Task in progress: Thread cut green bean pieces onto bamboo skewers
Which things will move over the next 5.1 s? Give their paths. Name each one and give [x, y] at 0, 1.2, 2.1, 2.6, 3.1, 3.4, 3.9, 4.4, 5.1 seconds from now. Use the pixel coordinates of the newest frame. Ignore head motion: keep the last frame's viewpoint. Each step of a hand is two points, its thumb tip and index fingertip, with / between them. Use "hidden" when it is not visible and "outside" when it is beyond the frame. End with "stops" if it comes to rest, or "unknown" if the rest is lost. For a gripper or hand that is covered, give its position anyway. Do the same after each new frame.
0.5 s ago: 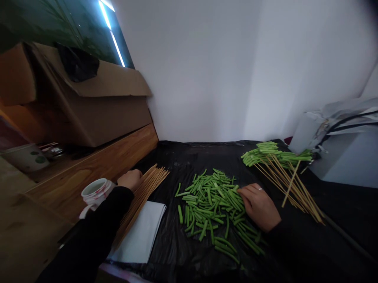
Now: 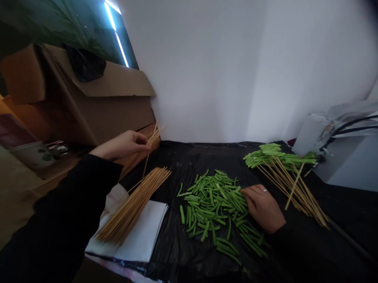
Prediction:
small bunch of bamboo skewers: [145, 147] [256, 184] [256, 194] stops
single bamboo skewer: hidden hidden [245, 188] [259, 198] [259, 200] [259, 200] [253, 198] [245, 204] [251, 200]
left hand: [150, 149]/[146, 150] [205, 178]/[205, 178] [207, 176]/[208, 175] [202, 182]/[204, 182] [206, 196]/[208, 196] [201, 186]/[202, 188] [212, 187]/[213, 185] [225, 203]/[223, 194] [204, 179]/[203, 175]
right hand: [245, 195]/[240, 194] [267, 196]/[259, 193] [260, 198]/[247, 187] [247, 195]/[238, 187] [244, 197]/[236, 190] [245, 197]/[235, 190] [240, 196]/[234, 188] [231, 202]/[228, 201] [239, 199]/[231, 191]

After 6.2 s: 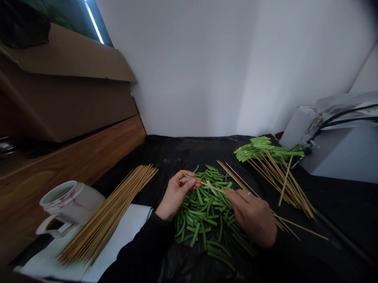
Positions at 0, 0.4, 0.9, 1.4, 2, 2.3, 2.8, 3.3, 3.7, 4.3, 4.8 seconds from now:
single bamboo skewer: [247, 202] [242, 202] [243, 205] [242, 200] [250, 199] [250, 199] [242, 202] [243, 201] [253, 193] [268, 203] [268, 203]
left hand: [198, 180]/[196, 177] [197, 178]/[198, 177] [198, 179]/[199, 179] [198, 175]/[202, 177] [194, 173]/[200, 175] [195, 175]/[198, 176] [197, 178]/[198, 176] [190, 173]/[190, 172] [196, 178]/[198, 174] [196, 180]/[195, 177] [215, 193]/[222, 189]
right hand: [234, 199]/[223, 192] [230, 198]/[221, 194] [229, 199]/[221, 196] [230, 193]/[223, 194] [236, 190]/[230, 191] [239, 192]/[230, 191] [230, 198]/[224, 201] [230, 195]/[224, 197] [242, 191]/[230, 180] [242, 188]/[236, 183] [240, 187]/[237, 187]

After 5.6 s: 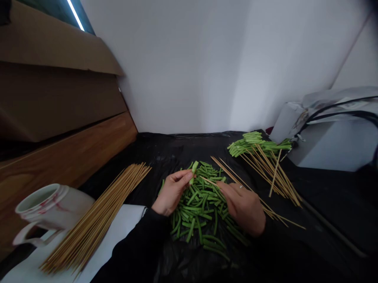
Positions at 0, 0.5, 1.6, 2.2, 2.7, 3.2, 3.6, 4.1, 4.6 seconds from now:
cut green bean piece: [193, 172] [197, 174] [203, 179] [199, 176] [198, 176] [204, 181] [215, 174] [214, 175] [209, 180]
left hand: [194, 175]/[195, 173] [196, 176]/[200, 177] [203, 183]/[205, 183] [200, 179]/[200, 176] [198, 179]/[198, 177] [205, 185]/[205, 185] [210, 193]/[214, 189] [204, 185]/[206, 183] [193, 174]/[194, 170]
right hand: [226, 192]/[217, 183] [226, 193]/[216, 183] [225, 195]/[216, 190] [224, 191]/[218, 186] [225, 193]/[219, 194] [224, 193]/[219, 196] [230, 185]/[225, 186] [229, 186]/[224, 185] [225, 191]/[219, 189]

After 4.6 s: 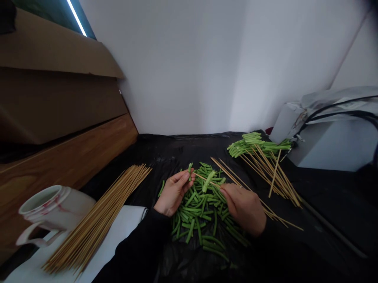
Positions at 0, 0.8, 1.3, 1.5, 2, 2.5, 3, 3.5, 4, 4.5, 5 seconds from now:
cut green bean piece: [208, 181] [207, 183] [210, 185] [207, 185] [210, 186] [210, 186] [207, 186] [206, 188] [207, 185] [207, 185] [214, 176]
cut green bean piece: [190, 171] [192, 172] [193, 174] [195, 176] [196, 176] [197, 176] [197, 176] [202, 189] [203, 185] [204, 185] [210, 174]
left hand: [191, 174]/[193, 170] [192, 177]/[194, 174] [195, 179]/[197, 176] [196, 179]/[197, 176] [197, 180]/[197, 177] [197, 181]/[198, 178] [198, 182]/[199, 180] [203, 186]/[203, 188] [203, 185]/[203, 185] [205, 186]/[205, 187] [207, 198]/[216, 194]
right hand: [223, 191]/[218, 189] [224, 193]/[218, 192] [223, 193]/[220, 197] [223, 194]/[219, 198] [223, 195]/[220, 199] [223, 195]/[221, 201] [222, 196]/[221, 202] [220, 196]/[218, 203] [220, 195]/[218, 201] [221, 195]/[218, 199] [227, 187]/[223, 188]

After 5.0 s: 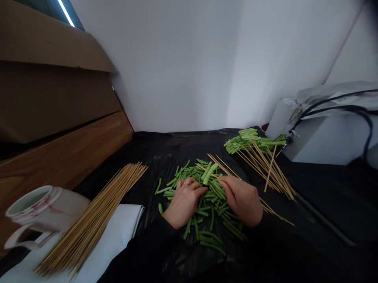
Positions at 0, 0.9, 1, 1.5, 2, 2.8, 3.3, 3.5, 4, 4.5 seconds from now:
single bamboo skewer: [237, 189] [235, 190] [235, 190] [235, 191] [236, 192] [235, 195] [234, 196] [234, 196] [234, 197] [229, 196]
cut green bean piece: [210, 173] [207, 177] [207, 177] [206, 178] [206, 179] [206, 182] [205, 183] [205, 183] [204, 184] [198, 178]
cut green bean piece: [206, 171] [203, 175] [203, 175] [203, 176] [202, 177] [202, 180] [201, 181] [202, 181] [200, 181] [194, 176]
cut green bean piece: hidden [192, 171] [192, 172] [192, 175] [188, 172] [189, 174] [192, 174] [194, 175] [197, 179] [191, 175]
left hand: [203, 195]/[212, 191] [189, 175]/[187, 172] [190, 177]/[187, 172] [191, 176]/[193, 171] [187, 173]/[188, 168] [190, 176]/[189, 171] [192, 178]/[192, 173] [194, 180]/[194, 175] [198, 182]/[198, 181] [199, 182]/[198, 181]
right hand: [223, 183]/[219, 184] [221, 188]/[215, 186] [220, 188]/[215, 186] [220, 188]/[214, 186] [220, 189]/[214, 187] [220, 190]/[215, 190] [219, 191]/[214, 192] [218, 192]/[214, 192] stops

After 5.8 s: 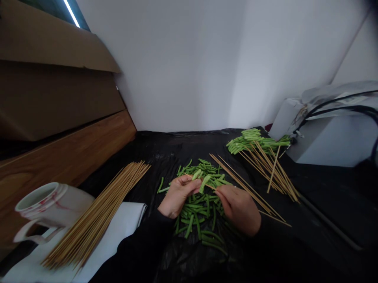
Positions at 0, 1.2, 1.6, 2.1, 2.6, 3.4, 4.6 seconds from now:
single bamboo skewer: [233, 197] [231, 199] [231, 199] [248, 183] [244, 198] [243, 197] [234, 191]
cut green bean piece: [204, 183] [204, 184] [204, 184] [224, 165] [215, 180] [219, 183] [211, 179]
cut green bean piece: [198, 176] [200, 178] [200, 181] [220, 163] [211, 179] [214, 181] [207, 177]
cut green bean piece: [196, 175] [197, 176] [198, 177] [217, 162] [208, 178] [210, 179] [203, 176]
left hand: [202, 181]/[199, 182] [200, 178]/[201, 183] [201, 178]/[201, 185] [190, 168]/[198, 170] [190, 169]/[199, 173] [204, 181]/[206, 178] [186, 170]/[188, 165]
right hand: [219, 193]/[216, 197] [217, 193]/[215, 198] [216, 193]/[215, 199] [233, 176]/[234, 179] [224, 190]/[226, 194] [221, 189]/[224, 193] [222, 188]/[216, 185]

